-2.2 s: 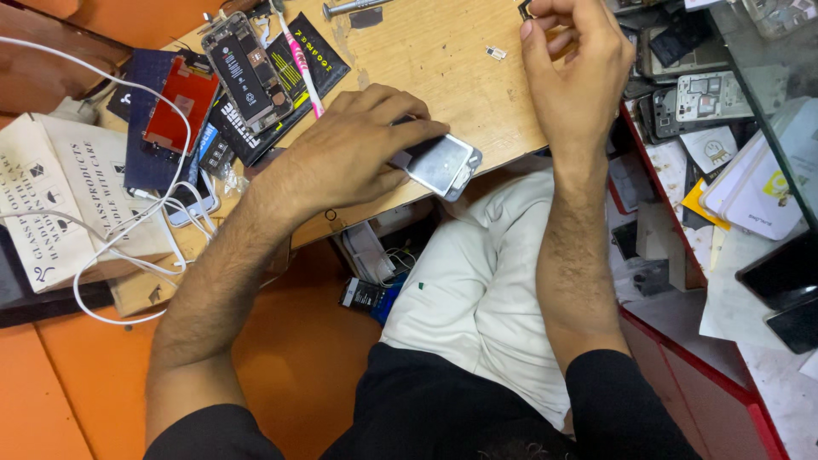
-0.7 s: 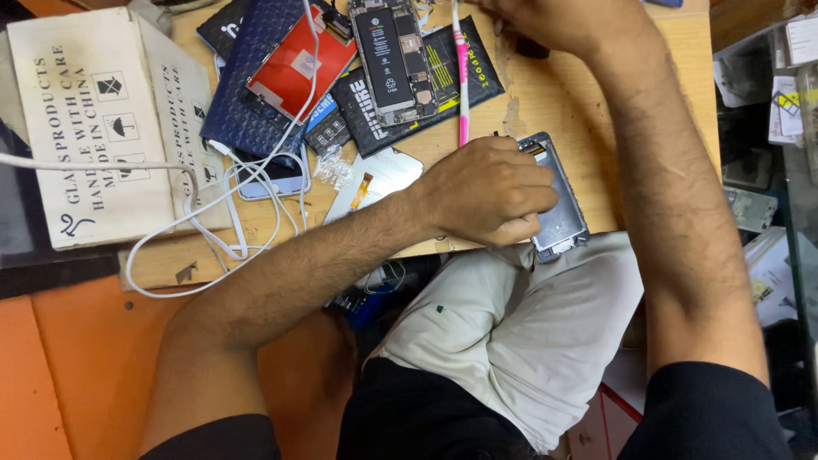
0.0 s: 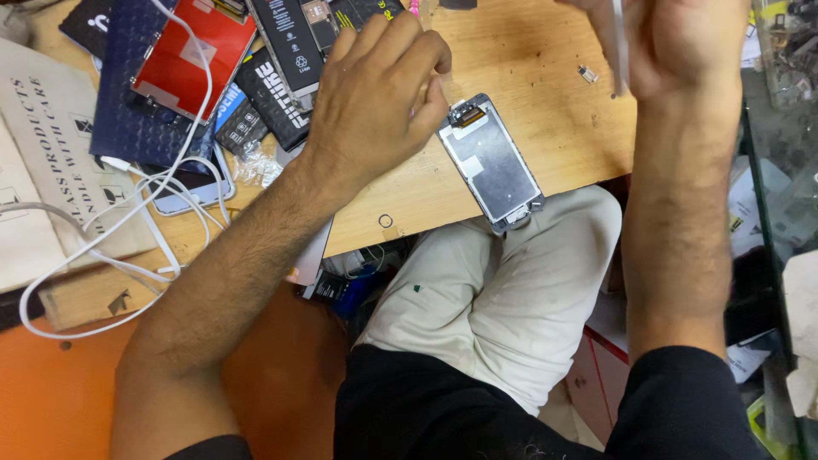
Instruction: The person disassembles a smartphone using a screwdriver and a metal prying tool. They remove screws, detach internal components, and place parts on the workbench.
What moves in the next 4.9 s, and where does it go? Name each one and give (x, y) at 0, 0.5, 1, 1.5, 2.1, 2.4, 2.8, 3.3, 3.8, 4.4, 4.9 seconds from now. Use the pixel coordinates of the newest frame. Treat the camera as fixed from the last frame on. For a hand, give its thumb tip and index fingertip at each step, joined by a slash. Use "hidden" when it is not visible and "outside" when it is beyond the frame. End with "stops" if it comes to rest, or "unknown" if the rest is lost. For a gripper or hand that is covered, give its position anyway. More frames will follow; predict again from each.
phone display assembly: (491, 164) (476, 175) (480, 194) (483, 208) (502, 188) (498, 189) (493, 186) (485, 182) (491, 180) (490, 174) (493, 186)
long metal tweezers: hidden (626, 97) (558, 234) (531, 245) (597, 240) (691, 140) (643, 104) (622, 93) (534, 122) (538, 117) (615, 92)
left hand: (431, 88)/(430, 79) (454, 162)/(461, 115) (460, 181)/(462, 135) (477, 191)/(483, 148) (511, 157)/(522, 118) (507, 158)/(515, 121) (500, 154)/(505, 121) (494, 152)/(497, 119) (500, 147)/(489, 143) (501, 144)/(481, 152) (505, 155)/(510, 123)

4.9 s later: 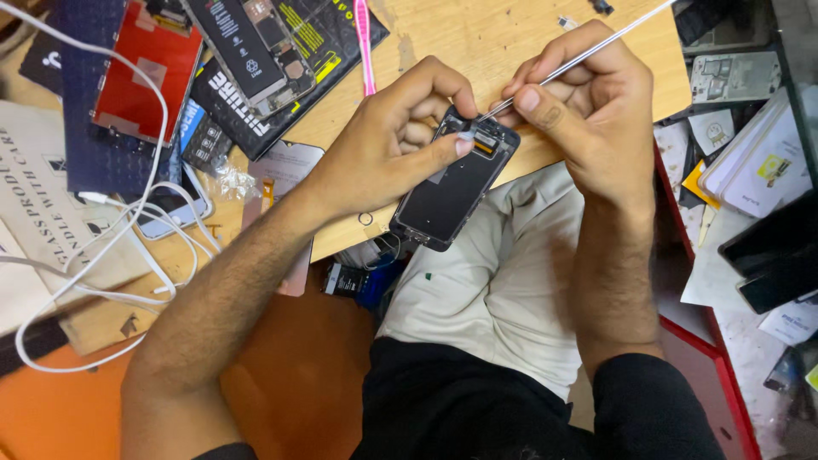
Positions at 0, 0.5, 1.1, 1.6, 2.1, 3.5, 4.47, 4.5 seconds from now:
phone display assembly: (455, 180) (463, 180) (457, 182) (447, 173) (450, 162) (445, 159) (436, 166) (436, 166)
long metal tweezers: (578, 59) (592, 55) (746, 84) hidden hidden hidden hidden hidden
small black flex cable: (592, 10) (592, 10) (592, 10) (592, 10) (592, 10) (481, 88) (445, 99) (445, 100)
left hand: (465, 145)/(466, 110) (471, 144)/(471, 112) (468, 143)/(468, 110) (458, 132)/(450, 102) (450, 117)/(440, 85) (445, 118)/(444, 77) (425, 106)/(438, 93) (424, 106)/(438, 92)
right hand: (525, 87)/(544, 77) (533, 91)/(552, 80) (714, 83)/(713, 77) unknown

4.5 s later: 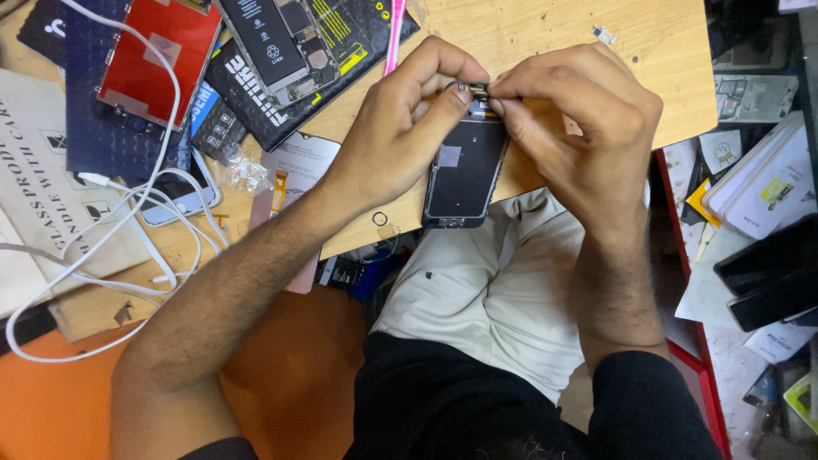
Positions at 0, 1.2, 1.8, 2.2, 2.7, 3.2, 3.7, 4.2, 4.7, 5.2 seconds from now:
phone display assembly: (467, 158) (459, 165) (457, 170) (456, 174) (464, 165) (465, 159) (478, 159) (505, 176) (504, 178) (497, 180)
small black flex cable: (479, 92) (465, 95) (465, 97) (462, 108) (463, 94) (467, 90) (481, 83) (490, 95) (499, 97) (484, 93)
pink and white toothbrush: (397, 18) (397, 18) (397, 18) (397, 18) (397, 18) (397, 18) (397, 18) outside outside outside
left hand: (462, 96)/(476, 83) (465, 118)/(472, 92) (467, 120)/(470, 100) (473, 129)/(462, 113) (460, 111)/(466, 94) (467, 107)/(476, 88) (479, 97)/(484, 78) (487, 120)/(485, 68) (488, 137)/(489, 72) (462, 90)/(457, 80)
right hand: (504, 102)/(506, 91) (493, 108)/(495, 92) (491, 111)/(495, 96) (487, 119)/(490, 102) (487, 141)/(503, 81) (491, 134)/(509, 91) (506, 126)/(531, 67) (516, 135)/(530, 83) (601, 87)/(621, 57) outside

